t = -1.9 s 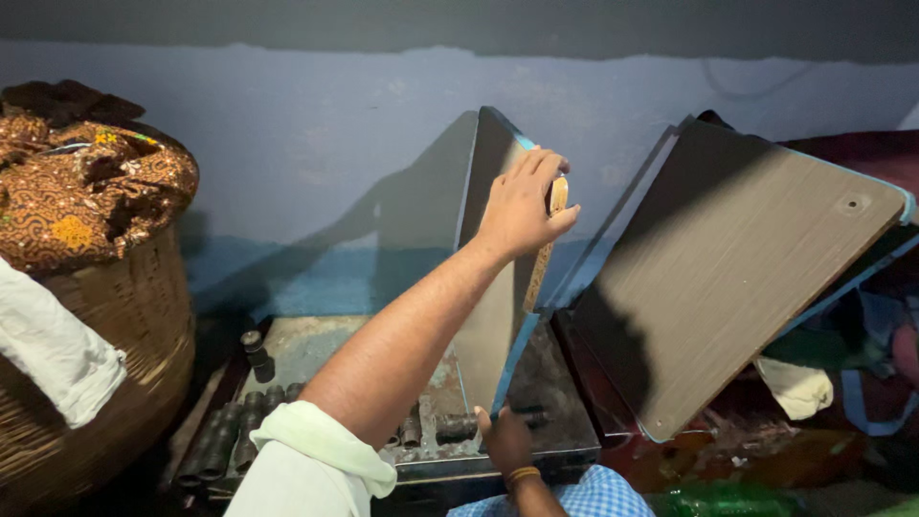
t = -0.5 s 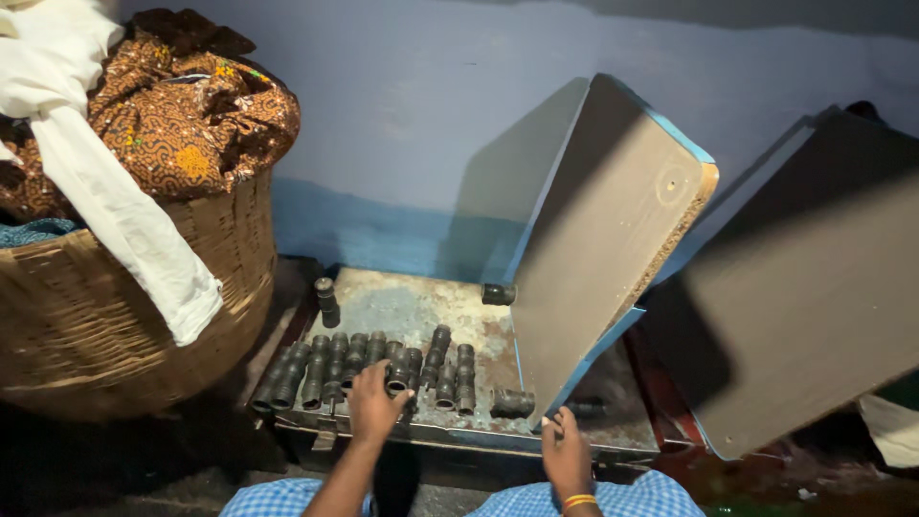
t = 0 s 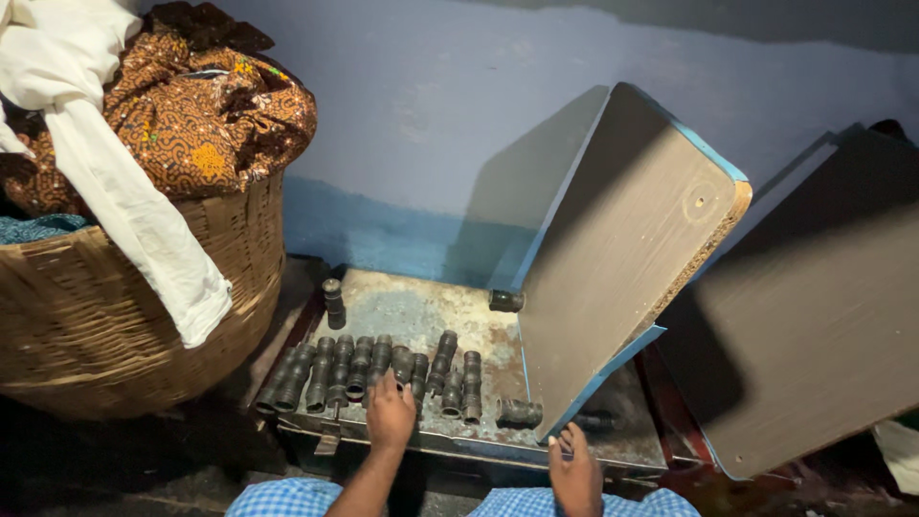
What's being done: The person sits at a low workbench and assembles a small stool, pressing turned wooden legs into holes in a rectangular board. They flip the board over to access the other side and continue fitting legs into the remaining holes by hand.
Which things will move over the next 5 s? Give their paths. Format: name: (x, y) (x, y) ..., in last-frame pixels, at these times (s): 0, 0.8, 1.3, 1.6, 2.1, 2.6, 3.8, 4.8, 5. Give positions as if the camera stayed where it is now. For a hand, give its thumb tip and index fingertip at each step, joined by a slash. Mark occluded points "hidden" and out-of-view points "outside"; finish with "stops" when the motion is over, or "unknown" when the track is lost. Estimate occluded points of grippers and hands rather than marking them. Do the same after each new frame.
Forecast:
short black turned leg with screw: hidden (497, 421) (538, 421) (528, 454) (523, 467) (535, 466) (530, 477) (536, 412) (511, 406)
long black turned leg with threaded tip: (471, 386) (471, 386) (471, 386) (471, 386) (476, 380) (469, 363) (496, 470) (556, 412) (578, 435)
left hand: (409, 387)/(390, 366) (474, 443)/(462, 414) (463, 429)/(457, 395) (480, 425)/(483, 389) (471, 411)/(477, 389) (436, 365)/(439, 350) (479, 414)/(488, 415) (535, 410)/(532, 394) (503, 389)/(501, 360)
right hand: (552, 438)/(571, 420) (508, 411)/(505, 407) (554, 414)/(531, 419) (543, 443)/(521, 449) (536, 457)/(515, 449) (529, 457)/(523, 447) (523, 482)/(503, 462) (546, 448)/(541, 408) (564, 452)/(560, 429)

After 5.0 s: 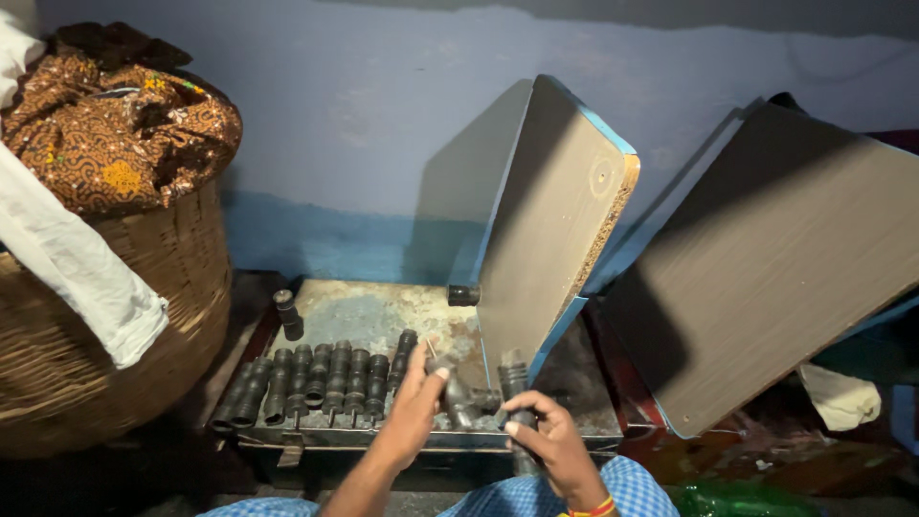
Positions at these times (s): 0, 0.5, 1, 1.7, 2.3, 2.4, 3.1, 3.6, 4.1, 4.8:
wooden board with blue edging: (546, 237) (546, 237) (546, 237) (546, 237) (562, 268) (562, 269) (535, 266) (529, 267) (520, 265) (518, 267)
short black turned leg with screw: (452, 391) (448, 339) (553, 190) (591, 181) (615, 175) (619, 176) (554, 176) (543, 185) hidden hidden
long black turned leg with threaded tip: (518, 409) (613, 383) (575, 414) (566, 416) (563, 421) (563, 423) (574, 422) (616, 299) (632, 208) (626, 179)
left hand: (442, 374)/(441, 347) (471, 343)/(447, 313) (568, 214)/(567, 175) (611, 206)/(600, 167) (660, 214)/(631, 139) (660, 210)/(639, 135) (594, 198)/(581, 142) (584, 142)/(569, 144) (579, 156)/(560, 145) (573, 156)/(556, 145)
right hand: (506, 427)/(503, 406) (615, 394)/(611, 360) (577, 415)/(570, 398) (569, 420)/(564, 403) (565, 425)/(560, 404) (565, 425)/(559, 405) (568, 421)/(563, 404) (602, 322)/(626, 287) (630, 232)/(635, 191) (633, 175)/(637, 171)

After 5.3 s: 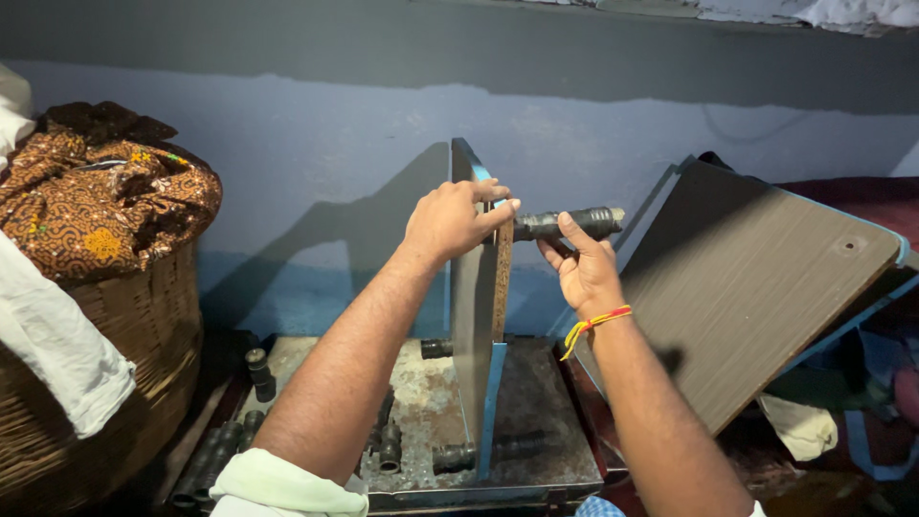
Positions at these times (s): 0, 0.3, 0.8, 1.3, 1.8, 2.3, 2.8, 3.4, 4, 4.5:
long black turned leg with threaded tip: (569, 224) (570, 228) (573, 227) (567, 231) (565, 228) (564, 230) (565, 229) (553, 225) (545, 225) (539, 227)
left hand: (516, 207)/(504, 196) (515, 208)/(504, 196) (520, 208)/(507, 196) (518, 206)/(505, 196) (514, 208)/(501, 196) (513, 207)/(500, 196) (515, 207)/(502, 196) (504, 206)/(493, 195) (495, 204)/(484, 193) (494, 207)/(484, 195)
right hand: (566, 217)/(575, 211) (582, 224)/(575, 224) (570, 228)/(566, 213) (571, 225)/(553, 223) (555, 218)/(548, 217) (554, 231)/(542, 218) (551, 222)/(529, 226) (537, 233)/(541, 200) (531, 243)/(528, 208) (525, 241)/(528, 212)

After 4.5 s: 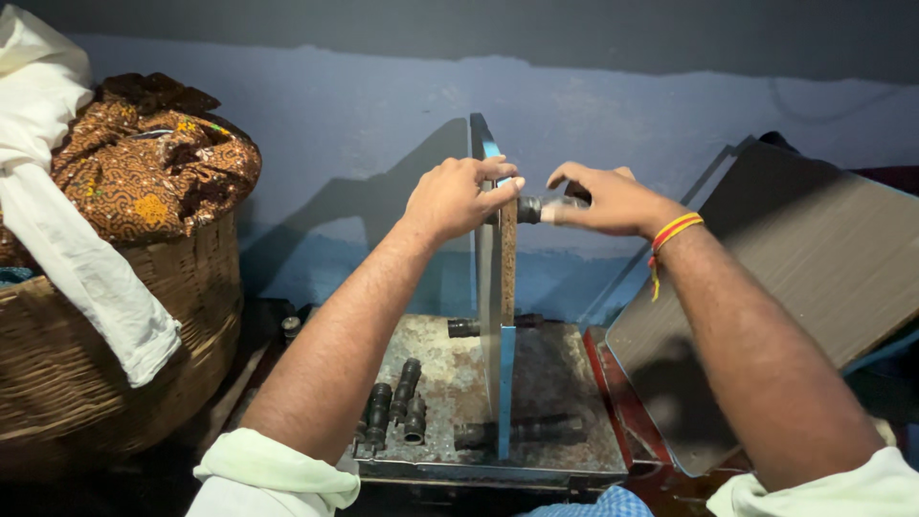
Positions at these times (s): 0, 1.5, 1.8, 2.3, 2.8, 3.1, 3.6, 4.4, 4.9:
left hand: (520, 186)/(511, 173) (515, 183)/(509, 174) (516, 183)/(509, 173) (516, 184)/(509, 174) (523, 183)/(515, 173) (523, 183)/(515, 173) (520, 184)/(513, 171) (524, 187)/(516, 172) (480, 234)/(472, 223)
right hand: (552, 224)/(559, 194) (626, 186)/(605, 203) (620, 188)/(602, 202) (625, 197)/(612, 185) (640, 185)/(608, 195) (641, 183)/(611, 199) (625, 198)/(614, 186) (545, 230)/(547, 193) (546, 210)/(550, 200)

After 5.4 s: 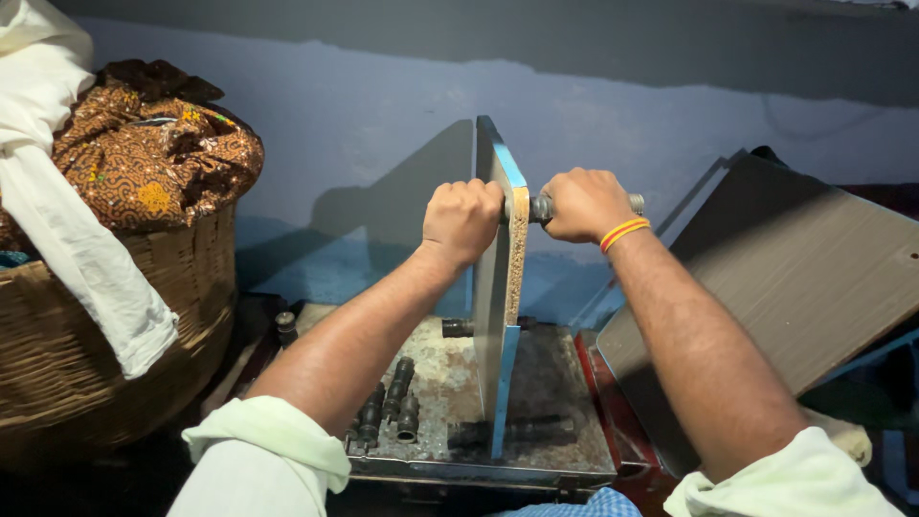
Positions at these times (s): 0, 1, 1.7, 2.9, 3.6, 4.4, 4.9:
wooden board with blue edging: (498, 287) (512, 289) (506, 289) (531, 276) (586, 286) (656, 378) (633, 371)
short black turned leg with screw: (503, 210) hidden hidden (575, 298) (784, 394) (814, 379) (754, 250)
long black turned leg with threaded tip: (586, 207) (606, 210) (604, 209) (695, 274) (706, 271) (721, 266) (623, 179)
left hand: (482, 200)/(483, 206) (507, 205)/(507, 207) (505, 209)/(510, 201) (482, 179)/(473, 153) (492, 246)/(481, 201) (533, 453)/(543, 409) (570, 465)/(573, 436)
right hand: (562, 217)/(556, 214) (574, 218)/(567, 215) (533, 256)/(575, 220) (564, 346)/(566, 364) (678, 382)/(690, 364) (720, 349)/(698, 320) (622, 371)/(606, 349)

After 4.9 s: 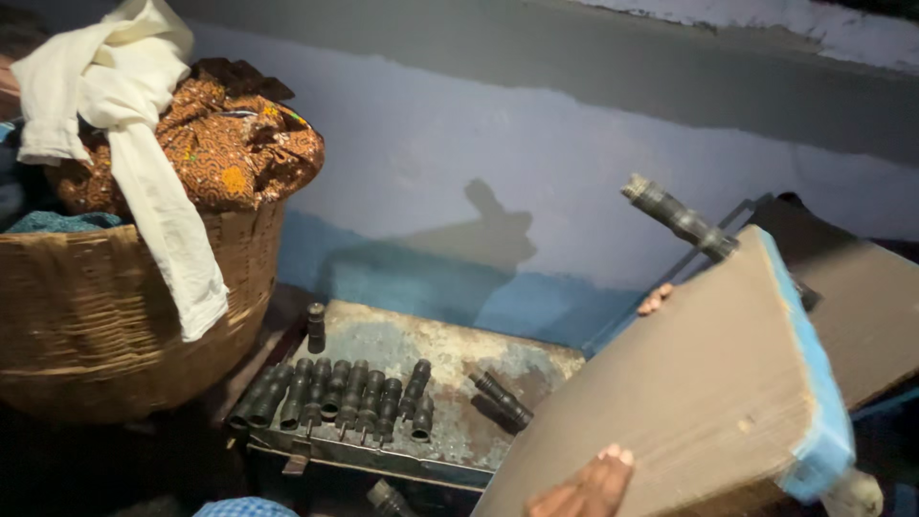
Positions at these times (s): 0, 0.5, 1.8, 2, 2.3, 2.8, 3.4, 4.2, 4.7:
wooden board with blue edging: (675, 402) (629, 368) (571, 296) (571, 297) (572, 300) (567, 301) (569, 302) (577, 297) (538, 290)
short black turned leg with screw: (804, 297) (704, 247) (620, 185) (625, 185) (624, 187) (620, 182) (618, 182) (622, 184) (572, 171)
long black turned leg with threaded tip: (678, 218) (599, 205) (548, 168) (553, 167) (552, 169) (547, 166) (544, 165) (548, 165) (504, 163)
short black turned leg with screw: (424, 416) (424, 416) (424, 416) (424, 416) (424, 416) (424, 416) (430, 414) (407, 411) (399, 416)
left hand: (614, 485)/(619, 458) (584, 451)/(591, 414) (576, 321)/(568, 287) (576, 320)/(569, 287) (580, 332)/(570, 287) (421, 387)/(419, 384) (421, 446)/(427, 420) (391, 430)/(389, 419) (383, 434)/(382, 424)
right hand: (660, 402)/(642, 380) (599, 404)/(592, 387) (591, 249)/(609, 240) (592, 249)/(607, 246) (590, 253)/(603, 258) (588, 254)/(607, 247) (596, 259)/(609, 267) (604, 262)/(614, 266) (541, 245)/(562, 234)

